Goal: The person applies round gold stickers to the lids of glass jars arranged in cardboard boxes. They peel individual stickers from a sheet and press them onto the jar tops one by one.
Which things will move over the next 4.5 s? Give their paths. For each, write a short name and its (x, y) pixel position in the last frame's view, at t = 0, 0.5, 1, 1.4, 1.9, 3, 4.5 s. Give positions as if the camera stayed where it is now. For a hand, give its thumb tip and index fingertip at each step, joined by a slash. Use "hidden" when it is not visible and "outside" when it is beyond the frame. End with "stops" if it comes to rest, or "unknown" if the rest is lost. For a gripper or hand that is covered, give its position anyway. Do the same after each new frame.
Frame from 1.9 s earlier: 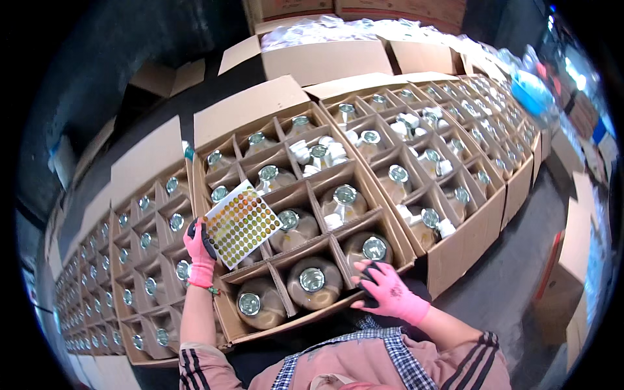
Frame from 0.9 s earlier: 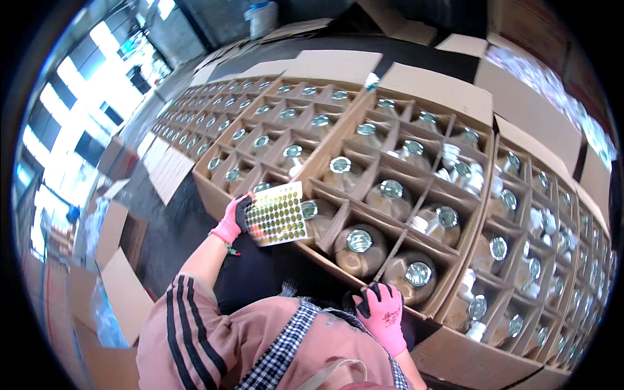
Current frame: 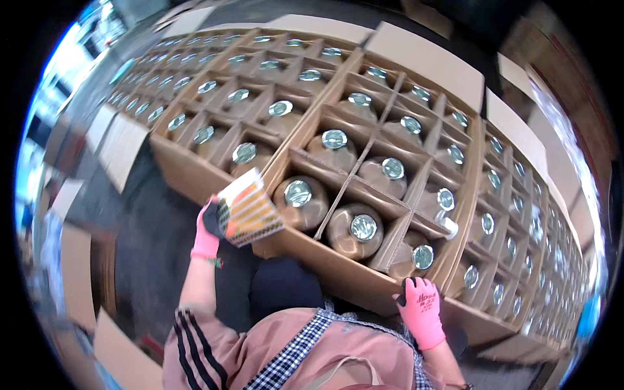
sheet of round gold stickers: (249, 209) (216, 237) (223, 218) (224, 198) (341, 167) (309, 218) (320, 236)
left hand: (213, 198)/(225, 195) (207, 203)/(217, 204) (201, 195)/(217, 198) (202, 182)/(215, 186) (277, 122)/(292, 122) (281, 196)/(288, 195) (315, 229)/(321, 232)
right hand: (397, 299)/(407, 288) (400, 298)/(403, 295) (386, 289)/(388, 281) (383, 286)/(385, 282) (392, 289)/(406, 280) (395, 303)/(416, 290) (319, 247)/(323, 234)

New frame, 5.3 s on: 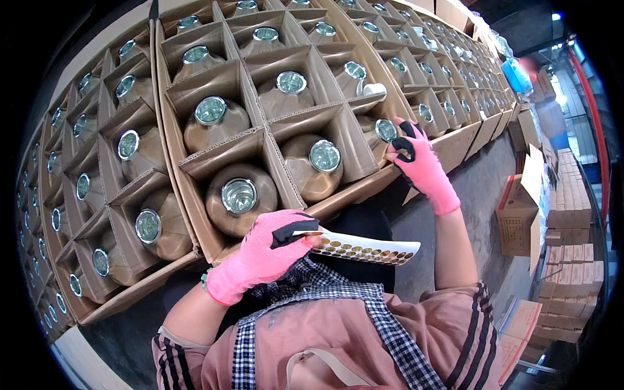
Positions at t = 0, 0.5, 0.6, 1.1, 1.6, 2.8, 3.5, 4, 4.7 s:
sheet of round gold stickers: (363, 250) (361, 247) (360, 246) (352, 241) (324, 229) (349, 265) (350, 270) (315, 225) (302, 218)
left hand: (316, 244)/(315, 231) (312, 241)/(313, 229) (312, 241)/(313, 229) (312, 234)/(311, 222) (310, 223)/(311, 216) (325, 267)/(331, 251) (328, 276)/(334, 261) (306, 222)/(305, 211) (302, 220)/(306, 210)
right hand: (394, 157)/(395, 150) (386, 150)/(388, 146) (384, 150)/(384, 144) (380, 212)/(386, 180) (330, 220)/(331, 201) (361, 176)/(365, 167) (326, 179)/(320, 170) (326, 230)/(325, 202) (312, 218)/(311, 207)

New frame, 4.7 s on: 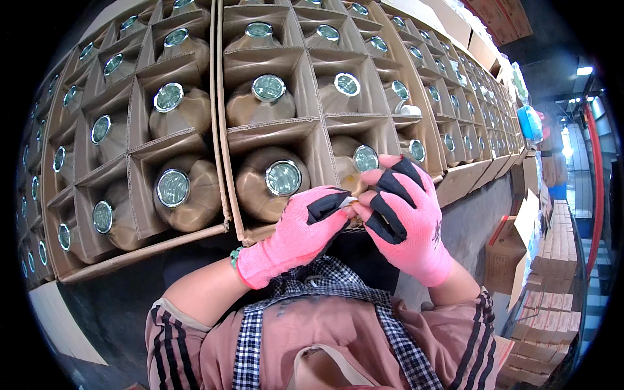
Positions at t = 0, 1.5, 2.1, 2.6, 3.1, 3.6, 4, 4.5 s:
sheet of round gold stickers: (353, 211) (388, 244) (378, 201) (389, 225) (376, 236) (377, 244) (370, 261) (364, 258)
left hand: (350, 213)/(352, 205) (368, 240)/(367, 226) (331, 191)/(327, 181) (336, 201)/(332, 195) (333, 218)/(330, 201) (342, 254)/(349, 229) (349, 262)/(351, 248) (350, 256)/(349, 248)
right hand: (364, 212)/(371, 201) (304, 174)/(299, 143) (429, 210)/(432, 192) (447, 215)/(445, 198) (423, 227)/(428, 214) (397, 249)/(408, 234) (380, 257)/(389, 243) (380, 256)/(380, 241)

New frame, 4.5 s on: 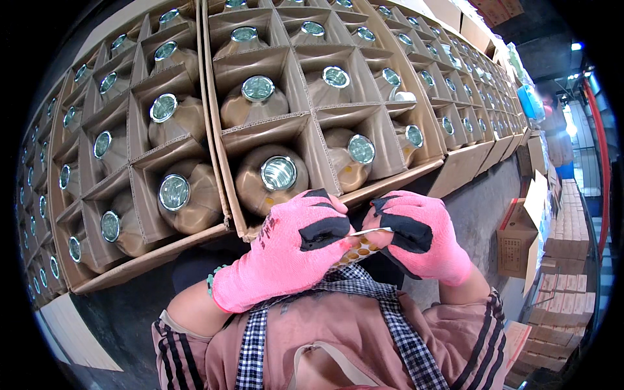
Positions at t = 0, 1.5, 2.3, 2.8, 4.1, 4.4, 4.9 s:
sheet of round gold stickers: (361, 246) (382, 215) (372, 199) (367, 203) (362, 215) (356, 211) (357, 209)
left hand: (347, 245)/(345, 237) (339, 203)/(339, 185) (320, 193)/(317, 184) (321, 192)/(316, 184) (326, 185)/(322, 181) (321, 180)/(317, 177) (324, 178)/(321, 176)
right hand: (377, 243)/(375, 228) (440, 173)/(433, 171) (428, 183)/(429, 169) (431, 190)/(436, 174) (399, 100)/(400, 95) (383, 94)/(382, 86) (393, 77)/(393, 64)

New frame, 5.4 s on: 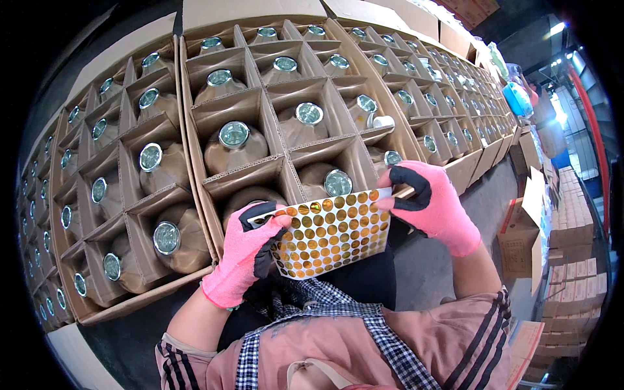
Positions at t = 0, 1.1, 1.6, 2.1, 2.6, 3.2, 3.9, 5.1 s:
sheet of round gold stickers: (330, 232) (331, 245) (333, 259) (330, 247) (325, 233) (329, 232) (330, 258) (319, 224)
left hand: (289, 218)/(287, 213) (298, 223)/(297, 217) (309, 236)/(310, 230) (302, 224)/(304, 220) (294, 220)/(292, 213) (295, 220)/(292, 212) (323, 240)/(319, 234) (292, 218)/(290, 208)
right hand: (384, 202)/(387, 186) (370, 149)/(375, 140) (301, 133)/(296, 124) (317, 102)/(320, 90) (369, 213)/(374, 192) (380, 215)/(387, 203) (236, 154)/(238, 143) (363, 203)/(370, 186)

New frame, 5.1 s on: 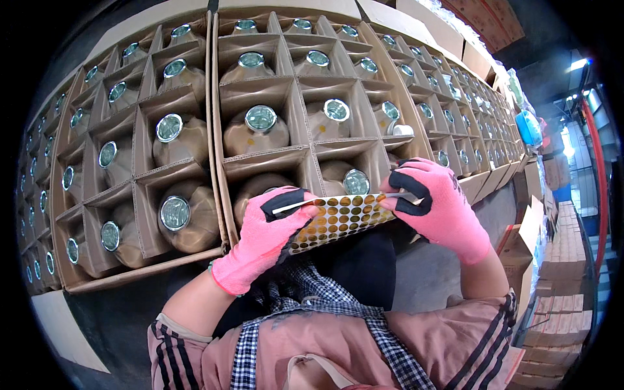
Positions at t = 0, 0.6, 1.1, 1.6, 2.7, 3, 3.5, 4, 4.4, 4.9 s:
sheet of round gold stickers: (341, 220) (345, 224) (340, 214) (336, 218) (346, 218) (331, 210) (364, 160) (365, 166) (356, 161) (357, 162)
left hand: (314, 211)/(312, 201) (315, 207)/(313, 199) (309, 193)/(310, 188) (326, 200)/(324, 197) (319, 204)/(322, 196) (320, 200)/(317, 194) (329, 163)/(332, 150) (326, 166)/(326, 155) (321, 161)/(318, 151) (326, 162)/(323, 153)
right hand: (388, 205)/(396, 190) (392, 208)/(395, 196) (392, 193)/(389, 183) (256, 67)/(258, 59) (252, 75)/(254, 43) (371, 187)/(369, 142) (402, 162)/(407, 154) (398, 158)/(404, 147) (396, 159)/(394, 141) (388, 155)/(394, 144)

